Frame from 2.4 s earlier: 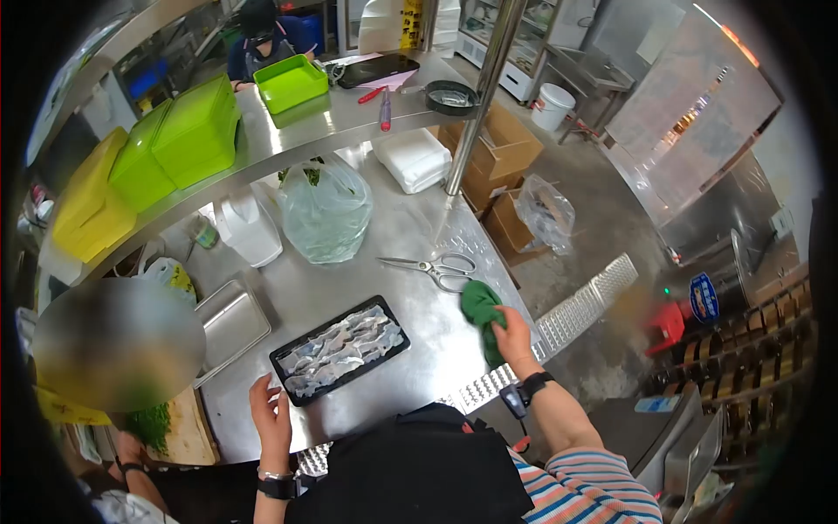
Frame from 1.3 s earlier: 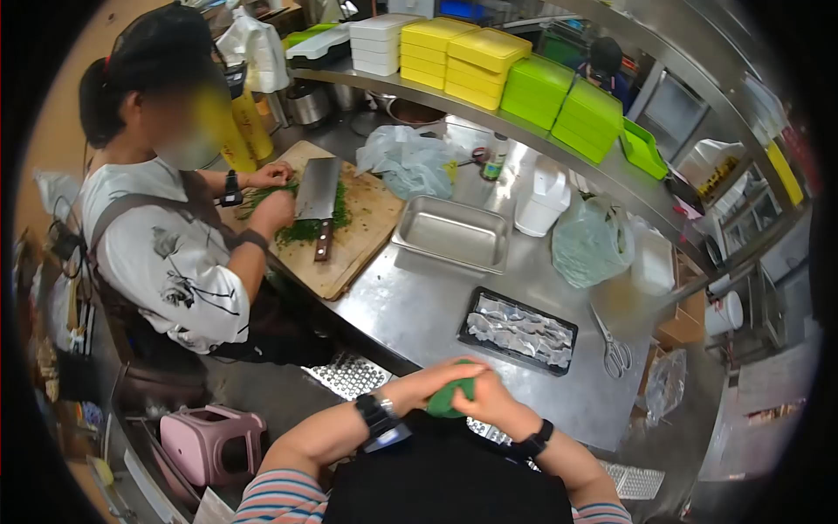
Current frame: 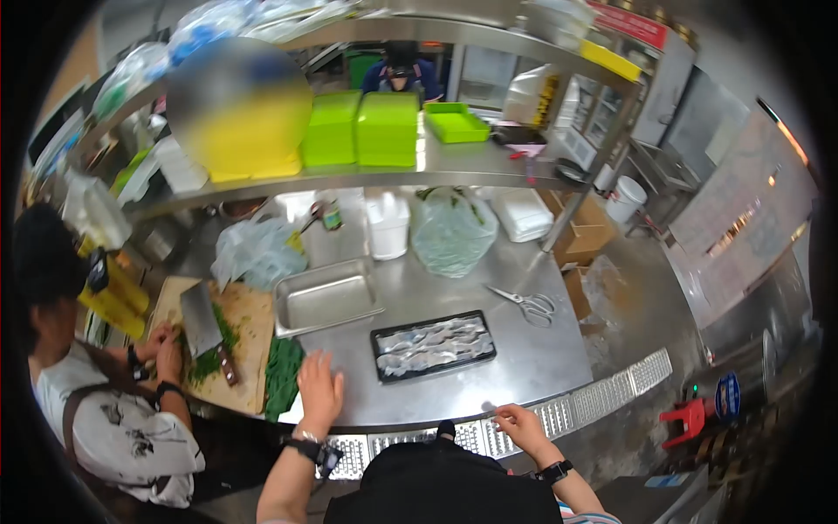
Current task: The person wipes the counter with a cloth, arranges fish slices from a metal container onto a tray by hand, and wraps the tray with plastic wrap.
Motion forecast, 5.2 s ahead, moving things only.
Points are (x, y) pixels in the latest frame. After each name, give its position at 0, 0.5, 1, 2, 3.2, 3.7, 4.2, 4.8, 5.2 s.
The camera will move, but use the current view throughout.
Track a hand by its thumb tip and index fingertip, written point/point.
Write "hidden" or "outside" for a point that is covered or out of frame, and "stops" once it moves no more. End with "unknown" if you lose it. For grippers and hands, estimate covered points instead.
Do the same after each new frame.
yellow roll of plastic wrap: (110, 309) (110, 309) (110, 309) (96, 287) (416, 373) (445, 403) (447, 403) (446, 412) (449, 412)
left hand: (340, 373)/(328, 351) (375, 353)/(361, 341) (167, 266)/(160, 257) (78, 267)/(66, 255) (270, 348)/(279, 340) (355, 404)/(363, 406) (348, 395)/(360, 400) (348, 397)/(360, 403) (356, 408)/(365, 407)
right hand: (497, 417)/(496, 408) (492, 352)/(494, 334) (514, 356)/(516, 349) (451, 381)/(461, 378) (531, 351)/(515, 336) (539, 362)/(530, 360) (532, 357)/(528, 353) (533, 365)/(530, 361) (540, 365)/(534, 362)

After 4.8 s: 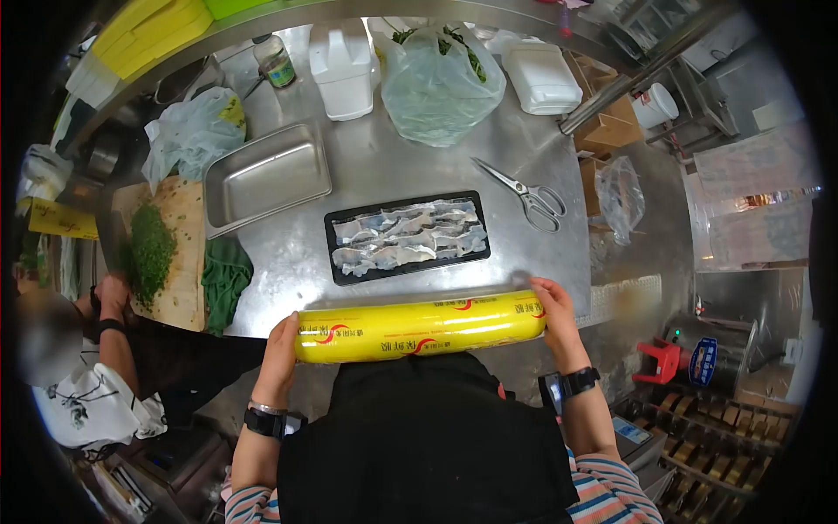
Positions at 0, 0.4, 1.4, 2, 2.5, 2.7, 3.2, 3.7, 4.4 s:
rectangular steel pan: (267, 177) (267, 177) (267, 177) (267, 177) (267, 177) (267, 177) (267, 177) (267, 177) (264, 152)
left hand: (294, 313)/(312, 317) (303, 330)/(316, 324) (311, 348)/(312, 333) (308, 350)/(311, 342) (309, 348)/(311, 343) (309, 351)/(312, 345) (310, 353)/(311, 345) (353, 328)/(337, 302) (275, 187)/(276, 176)
right hand: (539, 284)/(534, 275) (548, 289)/(540, 279) (533, 311)/(535, 293) (535, 309)/(533, 295) (529, 305)/(535, 299) (533, 299)/(538, 299) (526, 311)/(524, 310) (539, 346)/(539, 346) (535, 336)/(535, 338)

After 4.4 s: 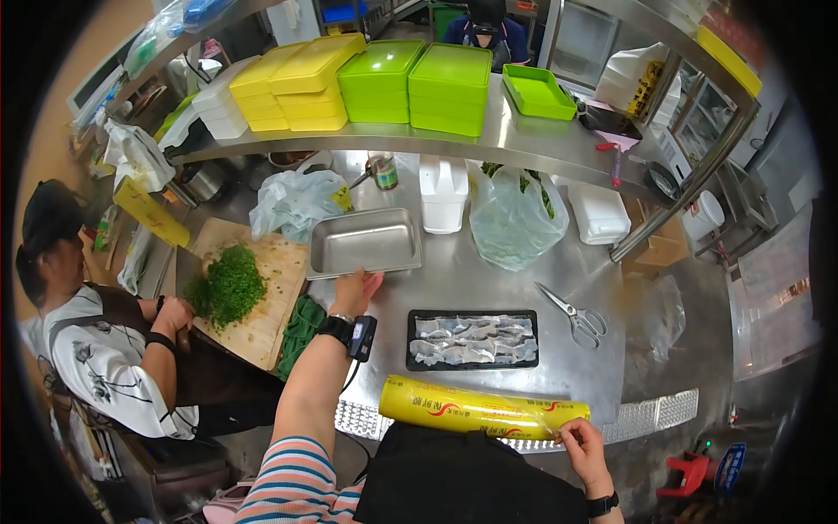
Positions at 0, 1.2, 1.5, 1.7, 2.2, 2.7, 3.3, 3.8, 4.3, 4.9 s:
yellow roll of plastic wrap: (482, 411) (504, 411) (508, 418) (511, 418) (502, 416) (501, 411) (507, 417) (484, 389) (468, 390) (478, 382)
left hand: (369, 274)/(371, 265) (528, 420)/(523, 414) (498, 417)/(491, 407) (485, 432)/(481, 421) (439, 423)/(434, 416) (408, 427)/(406, 424) (368, 398)/(372, 395) (386, 306)/(374, 297) (401, 292)/(391, 297) (394, 284)/(391, 284)
right hand: (563, 431)/(563, 432) (570, 425)/(572, 424) (574, 427)/(577, 424) (580, 424)/(583, 422) (582, 411)/(586, 411) (583, 411)/(585, 408) (624, 384)/(628, 381) (575, 292)/(582, 282) (545, 281)/(547, 284) (564, 273)/(566, 273)

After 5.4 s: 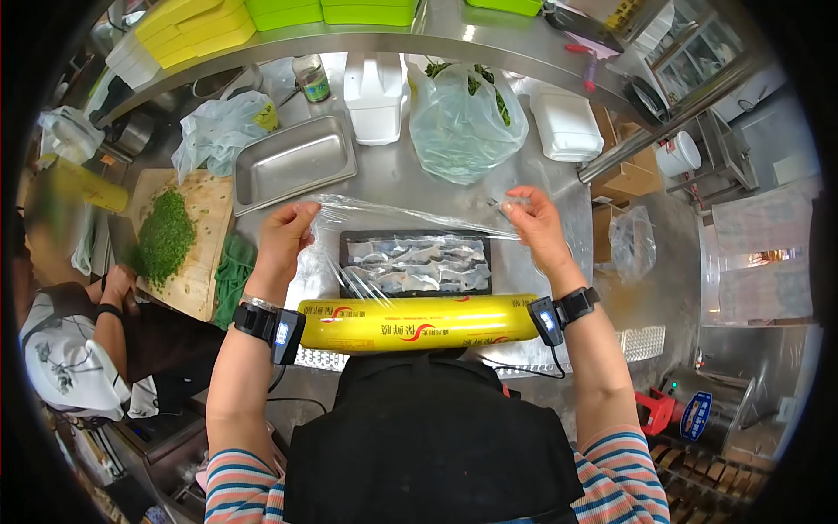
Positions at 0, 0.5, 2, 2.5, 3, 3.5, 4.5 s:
black tray of fish slices: (415, 263) (415, 263) (415, 263) (422, 269) (425, 263) (424, 260) (417, 340)
yellow roll of plastic wrap: (418, 325) (420, 324) (424, 327) (423, 326) (421, 323) (297, 320) (297, 320)
left hand: (315, 202)/(315, 208) (324, 203)/(327, 210) (336, 202)/(339, 214) (336, 214)/(337, 225) (332, 229)/(348, 241) (334, 229)/(346, 238) (288, 325)/(318, 338)
right hand: (505, 201)/(508, 193) (498, 205)/(500, 209) (491, 208)/(493, 209) (499, 224)/(500, 221) (506, 234)/(492, 241) (507, 232)/(501, 233) (530, 292)/(503, 287)

